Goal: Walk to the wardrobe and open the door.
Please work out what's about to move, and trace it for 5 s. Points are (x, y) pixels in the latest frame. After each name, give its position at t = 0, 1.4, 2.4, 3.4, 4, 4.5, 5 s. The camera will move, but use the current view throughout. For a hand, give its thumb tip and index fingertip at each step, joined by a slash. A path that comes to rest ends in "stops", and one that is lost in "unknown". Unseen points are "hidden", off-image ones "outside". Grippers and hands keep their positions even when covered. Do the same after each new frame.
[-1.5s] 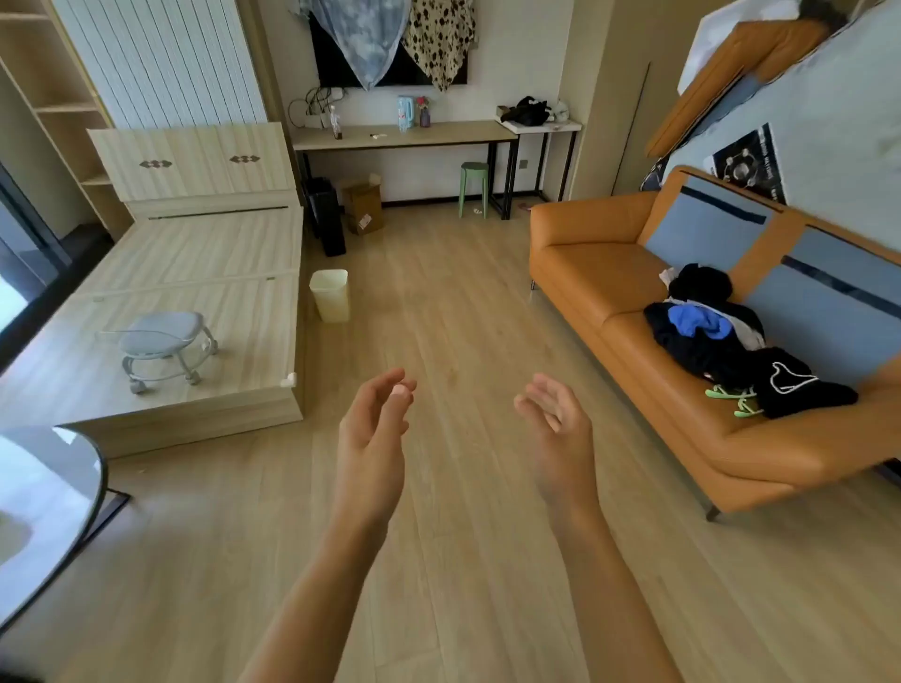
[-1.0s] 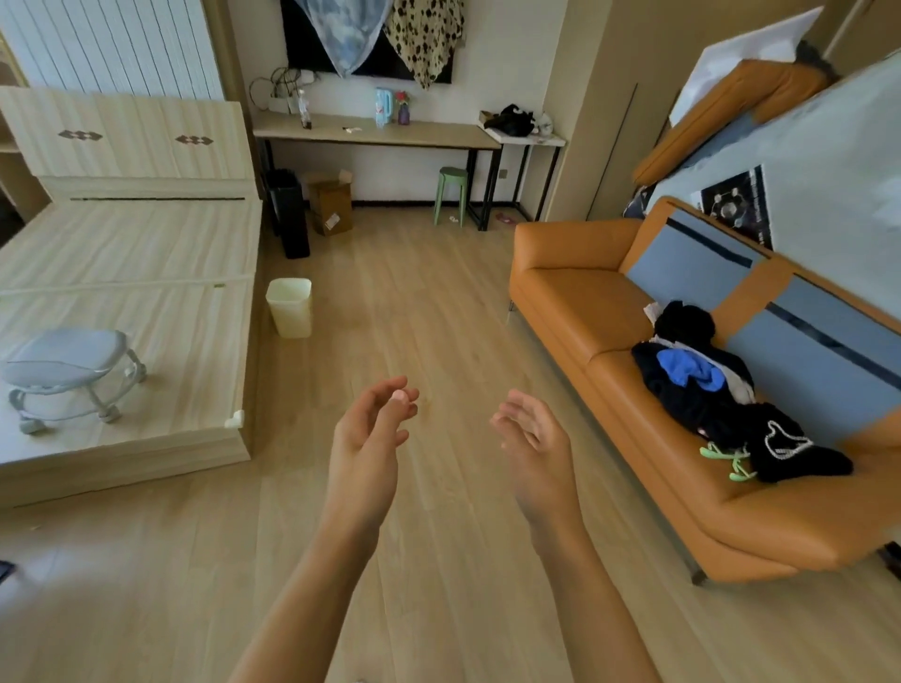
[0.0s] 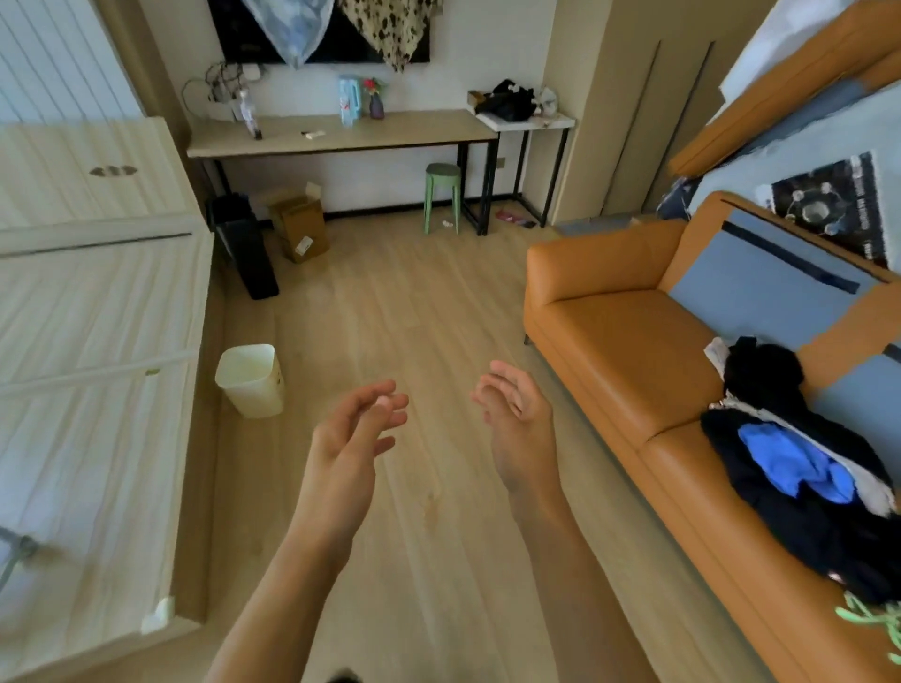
left hand: (384, 394)/(397, 385) (425, 121)/(434, 124) (514, 76)/(519, 81) (618, 75)/(622, 78) (664, 68)/(668, 70) (698, 55)/(703, 56) (711, 46)/(715, 46)
right hand: (477, 383)/(487, 361) (458, 138)/(461, 133) (538, 93)/(539, 93) (628, 92)/(630, 90) (673, 80)/(674, 81) (701, 70)/(702, 68) (722, 60)/(721, 58)

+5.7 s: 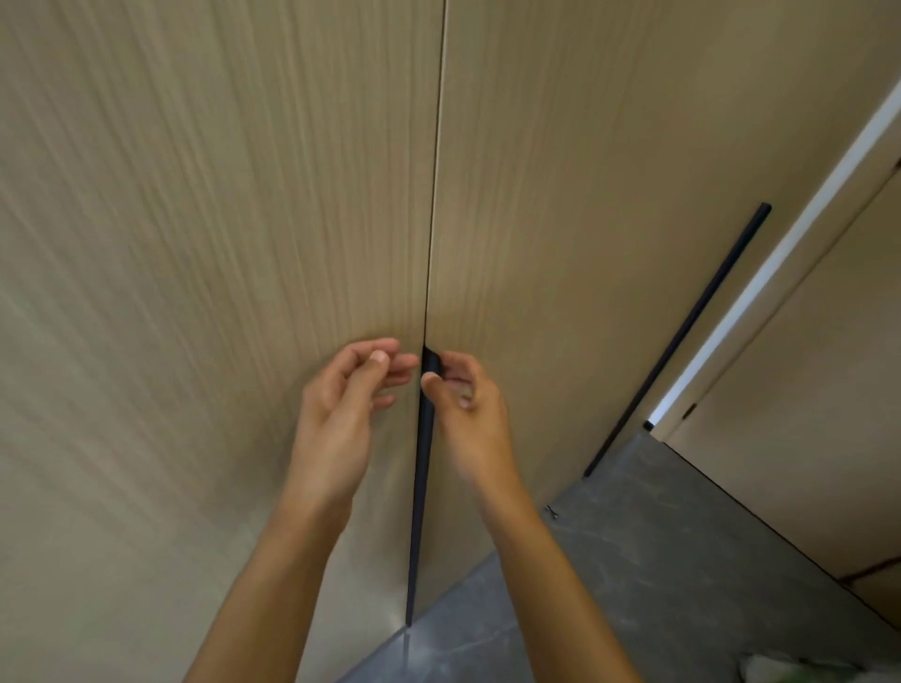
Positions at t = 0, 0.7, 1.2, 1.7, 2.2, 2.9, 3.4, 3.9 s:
right wooden wardrobe door with black handle: (577, 268) (619, 263) (731, 304) (783, 261) (813, 255) (837, 248) (866, 267) (831, 252)
left hand: (372, 354)/(397, 343) (646, 308)/(629, 229) outside outside outside outside outside (742, 305)/(722, 243)
right hand: (426, 370)/(429, 353) (549, 484)/(563, 481) (881, 540)/(896, 562) outside outside outside (847, 467)/outside (522, 406)/(531, 374)

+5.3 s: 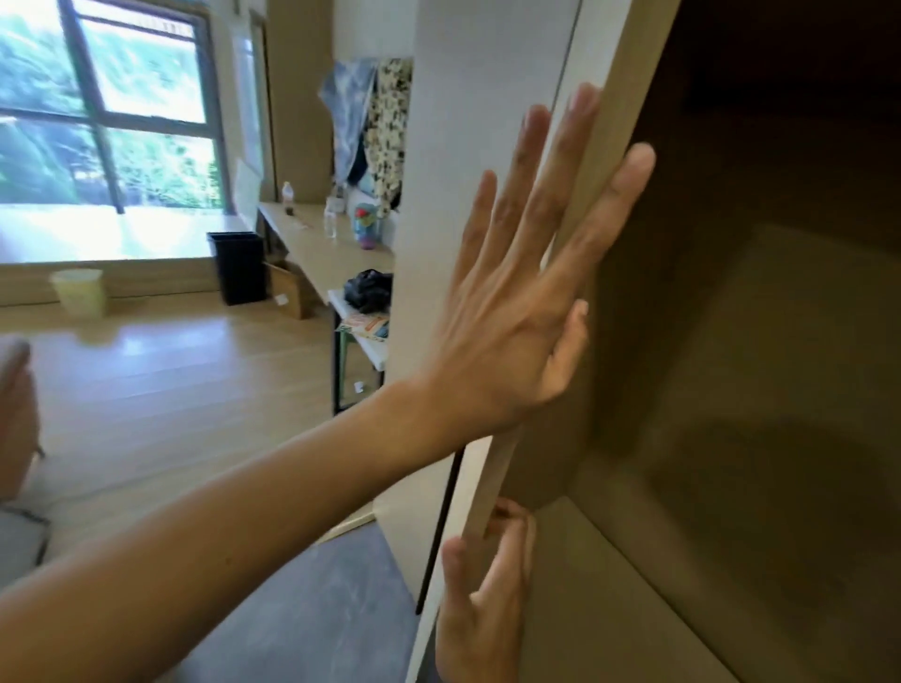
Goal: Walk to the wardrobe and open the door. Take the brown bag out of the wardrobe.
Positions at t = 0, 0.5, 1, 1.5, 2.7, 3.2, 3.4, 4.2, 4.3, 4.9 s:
left wooden wardrobe door: (542, 253) (446, 268) (393, 218) (373, 133) outside stops
left hand: (564, 297)/(579, 155) (406, 247)/(370, 112) (333, 156)/(223, 37) (294, 139)/(203, 46) (530, 126)/(486, 21) outside outside outside outside unknown
right hand: (446, 533)/(479, 494) (402, 357)/(431, 316) (279, 326)/(341, 265) (273, 317)/(329, 268) (523, 184)/(570, 141) unknown

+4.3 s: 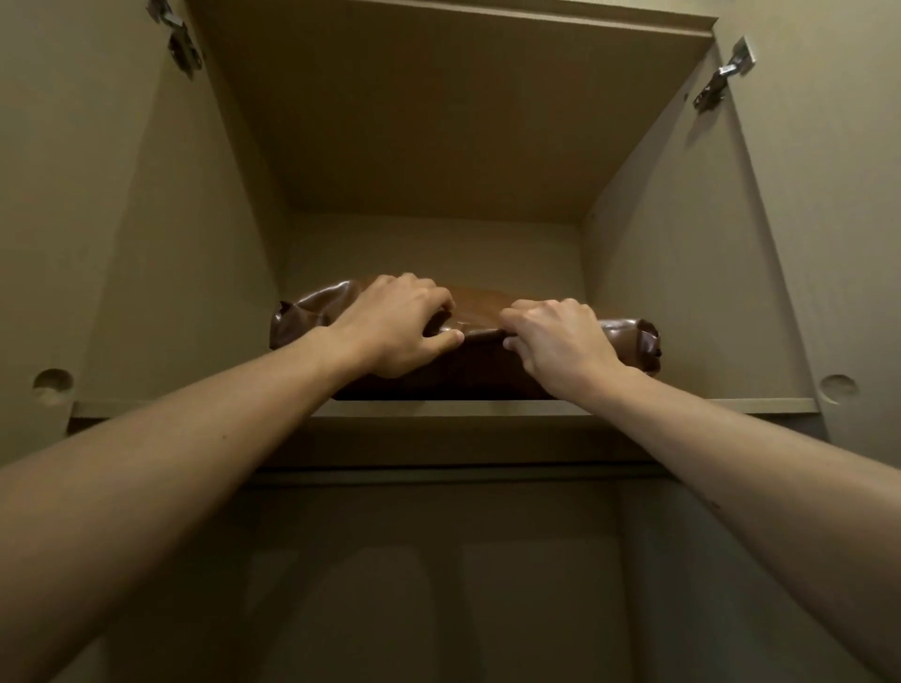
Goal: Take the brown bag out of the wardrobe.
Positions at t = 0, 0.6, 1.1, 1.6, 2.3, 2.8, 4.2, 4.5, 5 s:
brown leather bag: (467, 338) (514, 335) (510, 353) (497, 376) (483, 421) (471, 519) hidden hidden hidden
left hand: (467, 329)/(452, 301) (489, 282)/(436, 229) (469, 363)/(411, 281) (455, 308)/(338, 253) (360, 278)/(289, 280) (314, 405)/(210, 352) unknown
right hand: (504, 331)/(508, 337) (592, 373)/(611, 378) (591, 266)/(602, 253) (597, 286)/(634, 266) (623, 297)/(654, 289) (678, 397)/(645, 341) unknown

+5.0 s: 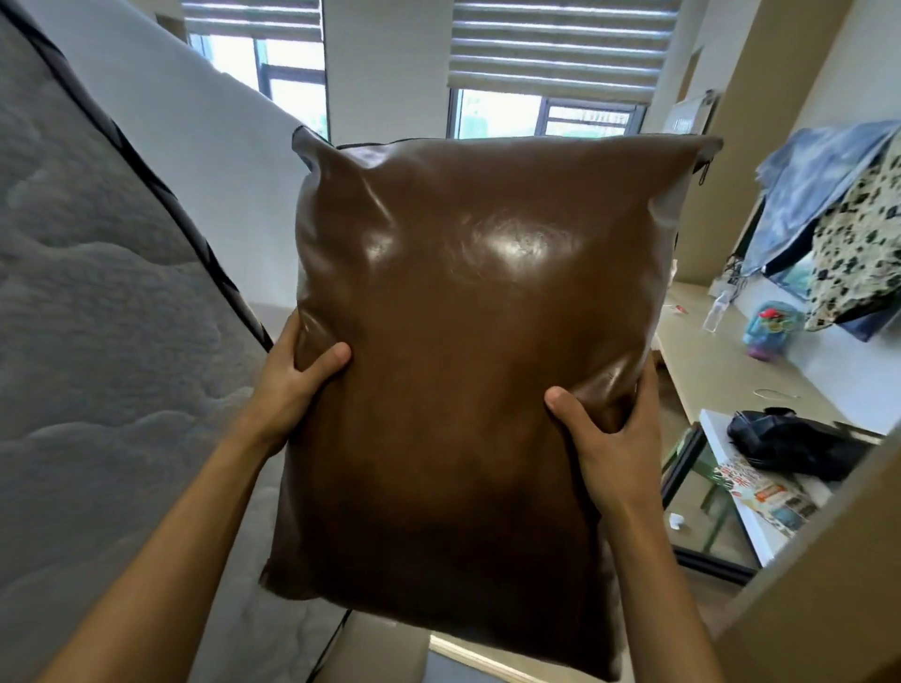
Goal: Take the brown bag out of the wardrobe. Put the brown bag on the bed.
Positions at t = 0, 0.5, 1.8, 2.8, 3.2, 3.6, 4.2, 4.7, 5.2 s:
brown leather bag: (465, 387) (494, 341) (605, 311) (547, 246) (527, 232) (488, 225) (434, 207) (379, 194) (320, 186)
left hand: (350, 341)/(331, 293) (433, 314)/(408, 285) (559, 300)/(543, 290) (525, 239)/(508, 231) (508, 228)/(492, 223) (473, 221)/(454, 217) (424, 202)/(403, 200) (375, 190)/(356, 189) (314, 183)/(297, 181)
right hand: (552, 390)/(639, 334) (564, 349)/(615, 325) unknown

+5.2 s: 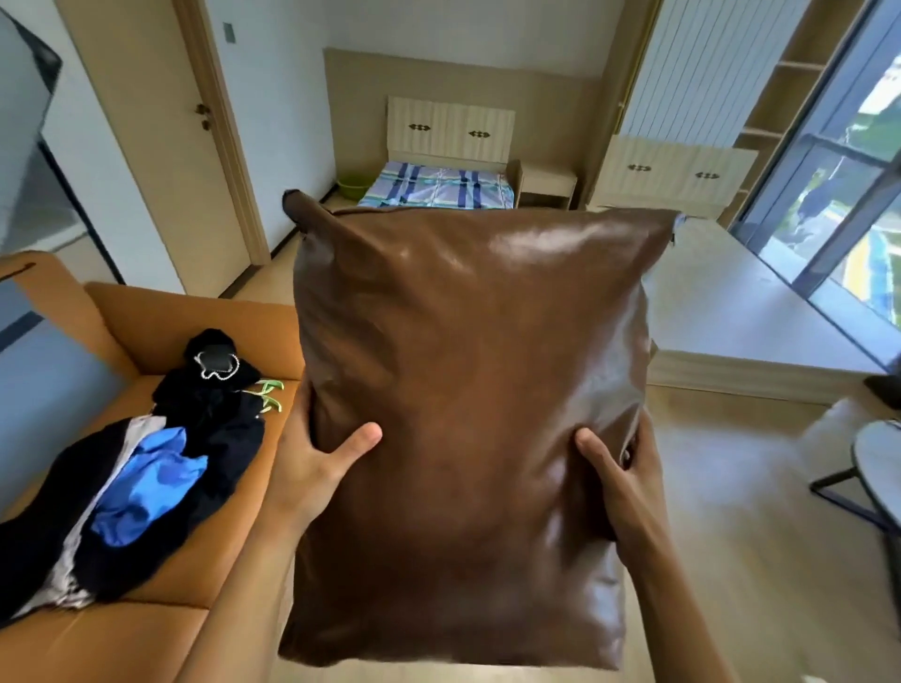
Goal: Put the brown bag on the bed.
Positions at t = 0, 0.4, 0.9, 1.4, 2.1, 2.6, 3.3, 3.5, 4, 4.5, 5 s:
brown leather bag: (465, 437) (462, 278) (408, 185) (374, 142) (306, 119) (272, 109) (270, 96) (277, 92) (316, 93) (332, 86) (353, 80)
left hand: (377, 425)/(336, 363) (409, 262)/(368, 240) (372, 177)/(339, 175) (346, 129)/(317, 128) (284, 112)/(258, 112) (252, 101)/(229, 94) (252, 86)/(241, 85) (260, 79)/(255, 80) (303, 83)/(305, 81) (320, 76)/(319, 74) (344, 69)/(347, 67)
right hand: (578, 430)/(613, 386) (526, 271)/(550, 253) (449, 179)/(461, 166) (405, 140)/(413, 130) (330, 113)/(334, 112) (296, 106)/(302, 109) (293, 99)/(303, 97) (298, 95)/(311, 97) (329, 95)/(345, 98) (345, 90)/(359, 94) (363, 83)/(376, 91)

